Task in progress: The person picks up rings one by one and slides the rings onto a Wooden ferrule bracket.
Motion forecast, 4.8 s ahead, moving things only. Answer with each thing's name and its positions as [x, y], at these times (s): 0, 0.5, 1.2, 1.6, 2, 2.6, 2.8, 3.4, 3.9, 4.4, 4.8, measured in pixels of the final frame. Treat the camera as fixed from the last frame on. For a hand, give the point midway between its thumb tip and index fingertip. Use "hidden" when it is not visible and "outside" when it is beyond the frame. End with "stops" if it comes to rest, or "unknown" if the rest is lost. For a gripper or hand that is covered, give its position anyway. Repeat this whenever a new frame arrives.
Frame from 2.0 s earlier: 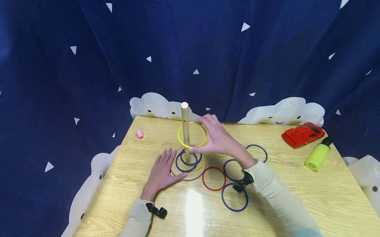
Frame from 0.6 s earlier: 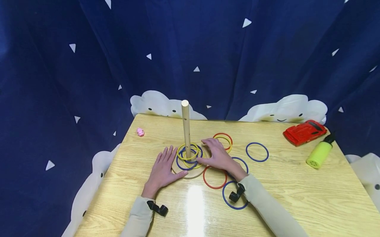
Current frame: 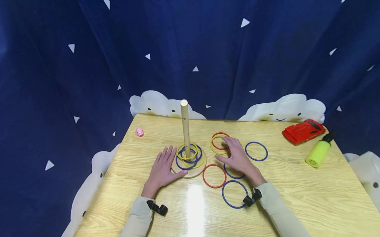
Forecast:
blue plastic ring: [256, 151] [256, 151] [256, 151] [256, 152] [257, 153] [256, 154] [256, 154] [257, 154] [253, 148] [241, 133] [228, 116]
right hand: [220, 147] [239, 147] [259, 150] [258, 152] [259, 153] [258, 154] [258, 154] [258, 154] [254, 148] [243, 133] [230, 118]

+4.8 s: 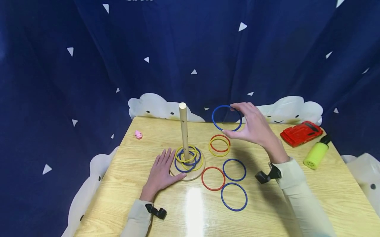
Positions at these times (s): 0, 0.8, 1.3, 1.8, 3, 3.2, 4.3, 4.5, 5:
blue plastic ring: [227, 118] [197, 105] [191, 119] [192, 135] [191, 156] [193, 158] [194, 161] stops
right hand: [229, 120] [199, 107] [193, 120] [195, 135] [195, 157] [196, 159] [227, 163] [230, 166] [235, 167]

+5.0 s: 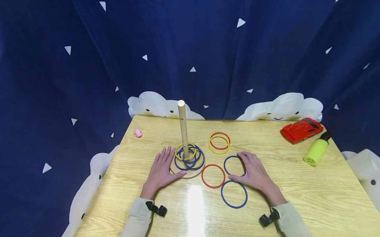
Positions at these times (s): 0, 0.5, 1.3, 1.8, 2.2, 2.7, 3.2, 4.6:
blue plastic ring: [235, 167] [236, 166] [237, 165] [238, 165] [239, 166] [240, 158] [235, 143] [197, 105]
right hand: [235, 165] [239, 166] [239, 165] [240, 166] [241, 166] [241, 158] [239, 143] [201, 105]

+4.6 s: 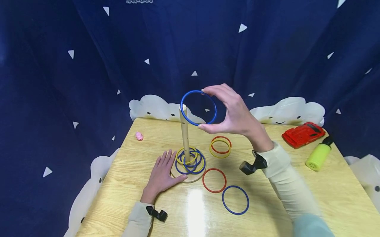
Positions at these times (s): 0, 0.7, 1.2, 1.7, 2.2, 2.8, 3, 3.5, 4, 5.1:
blue plastic ring: [198, 109] [191, 120] [192, 134] [191, 147] [189, 157] [188, 161] stops
right hand: [202, 109] [195, 121] [195, 134] [194, 147] [191, 156] [189, 159] [193, 158] [210, 153] [222, 149] [221, 148]

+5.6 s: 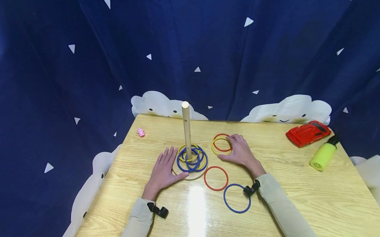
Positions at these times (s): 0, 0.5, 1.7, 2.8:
yellow plastic ring: [222, 146] [223, 147] [225, 139] [217, 109]
right hand: [224, 147] [225, 148] [227, 138] [219, 110]

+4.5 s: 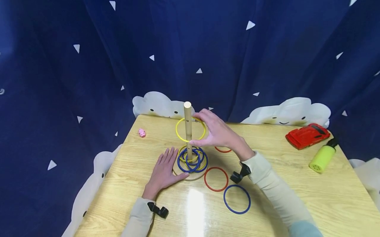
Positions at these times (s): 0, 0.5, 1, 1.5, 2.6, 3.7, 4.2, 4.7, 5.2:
yellow plastic ring: [191, 130] [192, 141] [192, 151] stops
blue plastic ring: [237, 199] [237, 199] [237, 199] [237, 199] [237, 199] [237, 197] [241, 190] stops
right hand: [193, 130] [193, 141] [194, 149] [197, 150] [224, 165] [235, 193] [242, 190] stops

